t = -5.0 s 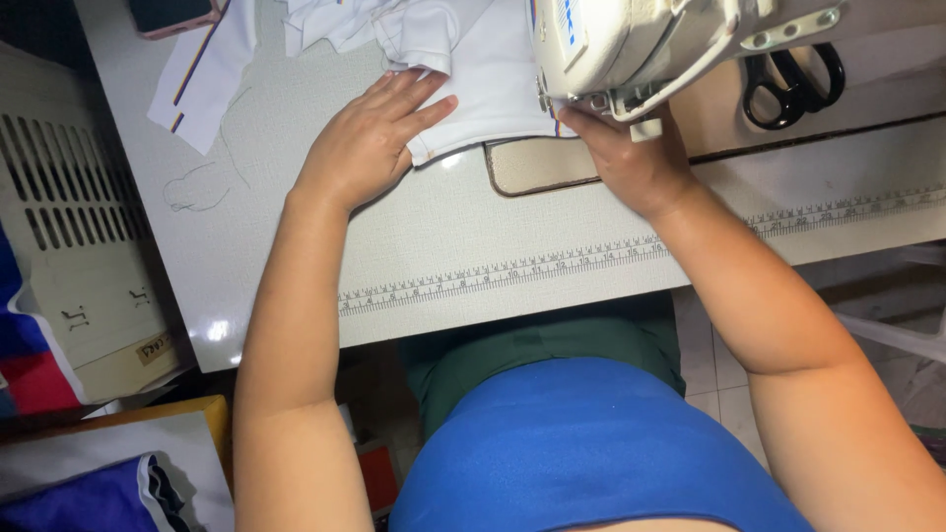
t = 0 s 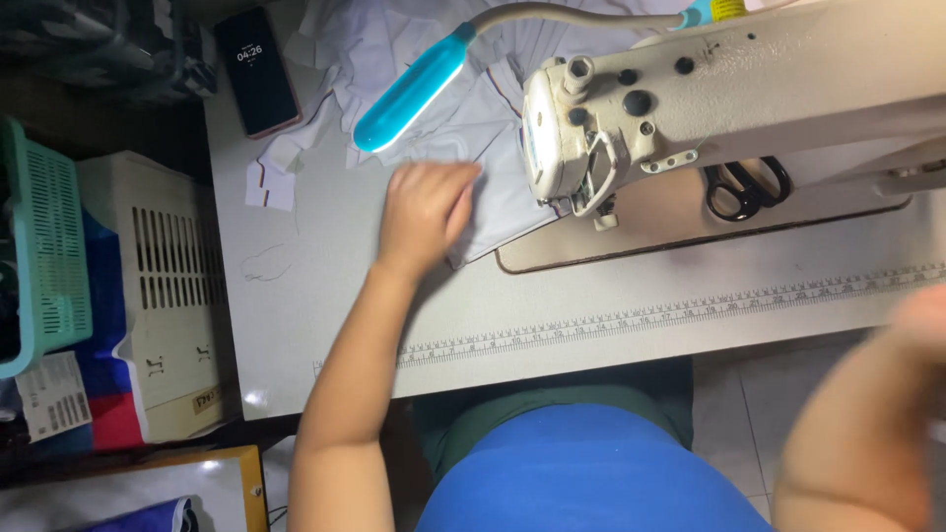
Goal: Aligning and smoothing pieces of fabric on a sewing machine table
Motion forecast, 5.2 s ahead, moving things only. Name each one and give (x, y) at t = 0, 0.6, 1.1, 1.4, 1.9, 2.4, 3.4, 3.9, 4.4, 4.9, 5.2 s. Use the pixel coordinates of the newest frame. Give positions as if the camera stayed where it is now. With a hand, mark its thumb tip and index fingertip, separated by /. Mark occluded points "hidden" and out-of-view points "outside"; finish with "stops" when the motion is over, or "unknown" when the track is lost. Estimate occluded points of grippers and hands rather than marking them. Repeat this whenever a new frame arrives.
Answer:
white fabric piece with striped trim: (488, 177) (477, 211) (449, 252) (448, 259) (448, 260) (449, 264) stops
left hand: (472, 193)/(483, 174) (446, 241)/(448, 213) (464, 244)/(445, 196) (449, 250)/(416, 202) (387, 259)/(357, 213) (391, 269)/(359, 225) (393, 274)/(360, 231) (322, 268)/(300, 243) (347, 241)/(334, 242) (339, 238)/(325, 235) (341, 241)/(327, 239)
right hand: (944, 337)/(866, 306) (573, 268)/(537, 252) (542, 261)/(553, 203) (539, 269)/(559, 199) (530, 285)/(548, 202) (540, 291)/(553, 205) (563, 284)/(586, 268) (570, 277)/(584, 276) (571, 287)/(561, 270) stops

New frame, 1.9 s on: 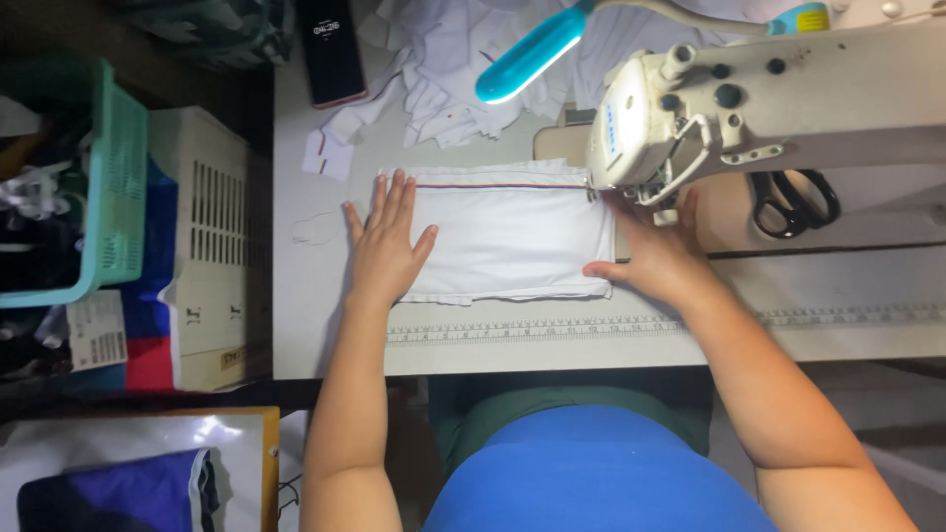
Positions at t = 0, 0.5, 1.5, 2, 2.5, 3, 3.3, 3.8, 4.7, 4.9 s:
left hand: (435, 229)/(411, 182) (438, 239)/(412, 193) (440, 244)/(413, 199) (369, 233)/(352, 205) (394, 212)/(382, 210) (389, 206)/(377, 200) (391, 208)/(378, 205) (393, 208)/(383, 208) (387, 183)/(379, 183) (387, 181)/(378, 182)
right hand: (575, 267)/(601, 190) (584, 274)/(604, 193) (603, 273)/(627, 260) (611, 267)/(624, 268) (611, 277)/(603, 259) (606, 277)/(601, 261) (608, 276)/(604, 259) (610, 276)/(609, 257) (605, 258)/(608, 240) (606, 252)/(607, 233)

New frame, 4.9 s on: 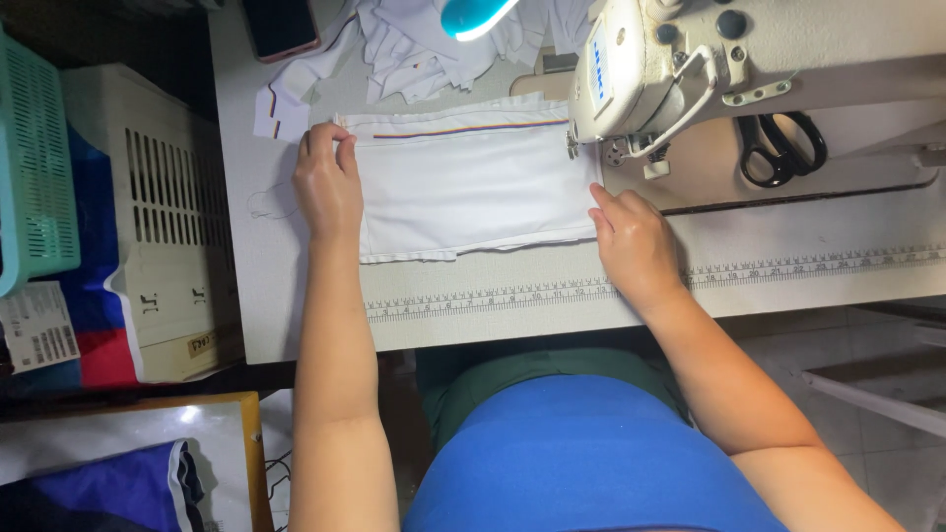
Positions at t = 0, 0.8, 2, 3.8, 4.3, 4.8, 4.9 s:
white fabric piece with striped trim: (473, 179) (468, 153) (466, 130) (464, 129) stops
left hand: (351, 139)/(341, 141) (345, 114)/(335, 117) (343, 86)/(333, 88) (335, 93)/(325, 92) (337, 92)/(326, 91) (333, 89)/(322, 87) (331, 89)/(318, 78)
right hand: (593, 210)/(594, 189) (589, 183)/(589, 161) (588, 159)/(593, 148) unknown

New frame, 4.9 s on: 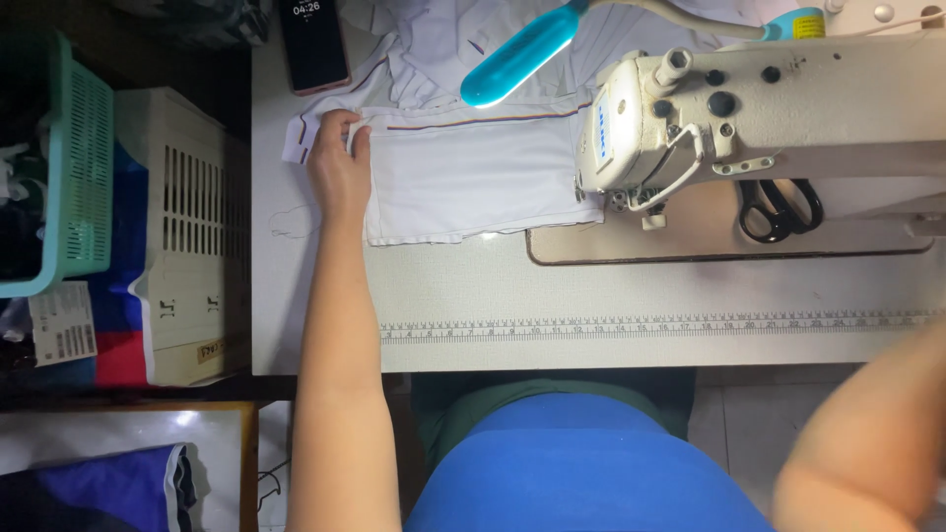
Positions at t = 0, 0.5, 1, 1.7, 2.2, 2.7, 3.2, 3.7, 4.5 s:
white fabric piece with striped trim: (482, 168) (482, 247) (526, 273) (540, 296) (554, 300) stops
left hand: (365, 130)/(354, 121) (374, 288)/(359, 256) (495, 324)/(486, 312) (571, 246)/(566, 196) (578, 248)/(568, 199) (576, 249)/(567, 199) (578, 251)/(574, 203) stops
right hand: (930, 314)/(869, 294) (604, 208)/(643, 193) (622, 223)/(641, 218) (581, 393)/(578, 397) (610, 392)/(603, 392) (614, 393)/(606, 391) (616, 397)/(611, 396) (617, 395)/(613, 398) (618, 397)/(609, 390)

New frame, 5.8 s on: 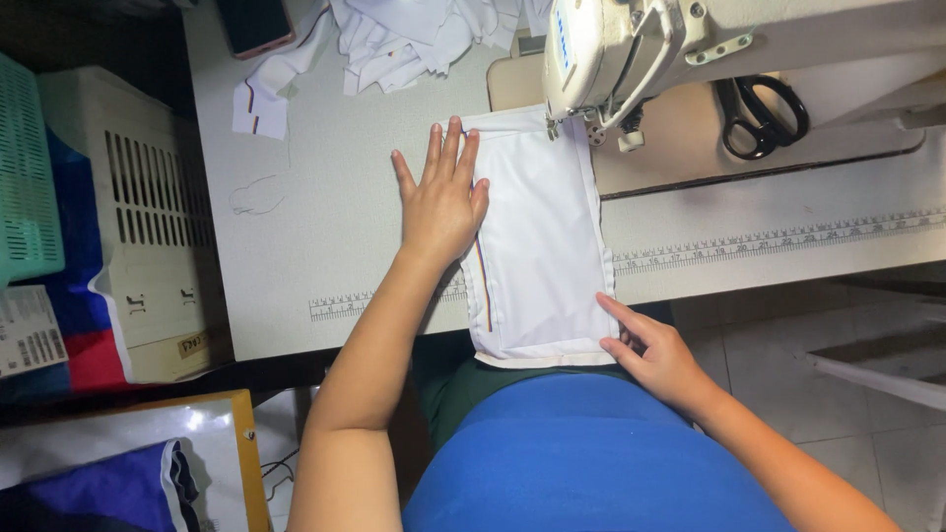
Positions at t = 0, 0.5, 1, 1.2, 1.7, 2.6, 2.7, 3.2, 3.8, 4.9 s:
white fabric piece with striped trim: (534, 236) (533, 234) (531, 234) (531, 233) (526, 219) (513, 176) stops
left hand: (484, 180)/(476, 134) (483, 180)/(476, 133) (483, 179)/(476, 132) (482, 179)/(475, 132) (475, 166)/(467, 112) (512, 173)/(498, 126) (510, 171)/(494, 123) (534, 200)/(512, 146) (544, 223)/(533, 164) (479, 201)/(470, 150)
right hand: (607, 344)/(603, 299) (606, 342)/(600, 294) (604, 345)/(599, 295) (604, 345)/(599, 296) (601, 333)/(596, 284) (585, 292)/(578, 247) (583, 288)/(576, 246) (573, 264)/(583, 220) (588, 274)/(575, 270) (585, 284)/(574, 275)

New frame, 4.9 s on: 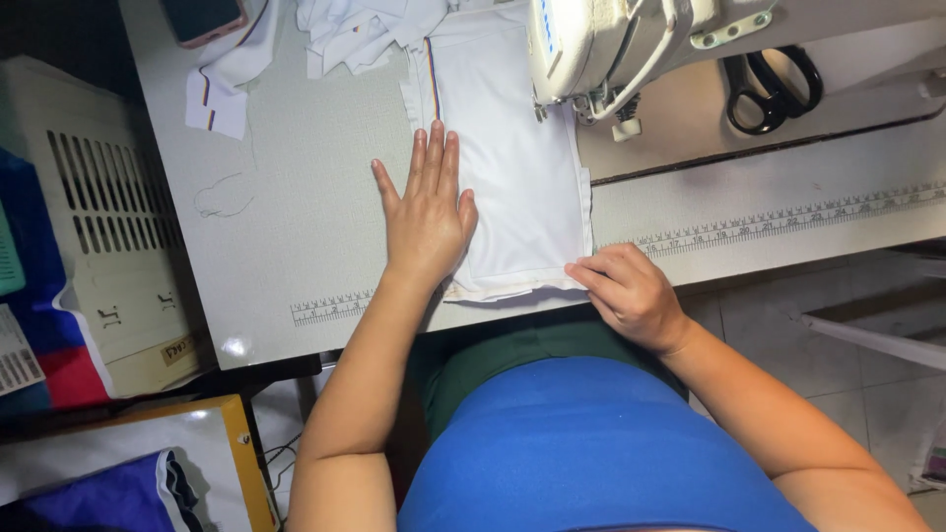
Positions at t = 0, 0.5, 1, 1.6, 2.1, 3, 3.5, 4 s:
white fabric piece with striped trim: (503, 157) (502, 155) (499, 136) (494, 116) (488, 101) (478, 80) (462, 83) (455, 85)
smartphone in pink case: (204, 18) (204, 18) (204, 18) (204, 18) (204, 18) (204, 18) (204, 18) outside
left hand: (466, 191)/(453, 135) (467, 191)/(451, 136) (460, 166)/(445, 111) (451, 144)/(432, 82) (444, 120)/(425, 59) (436, 81)/(413, 33) (398, 73)/(390, 45) (249, 34)/(146, 10)
right hand: (583, 278)/(571, 270) (586, 272)/(573, 266) (579, 252)/(567, 246) (581, 217)/(561, 211) (577, 191)/(557, 186) (579, 154)/(552, 142) (571, 152)/(542, 145) (554, 156)/(535, 150)

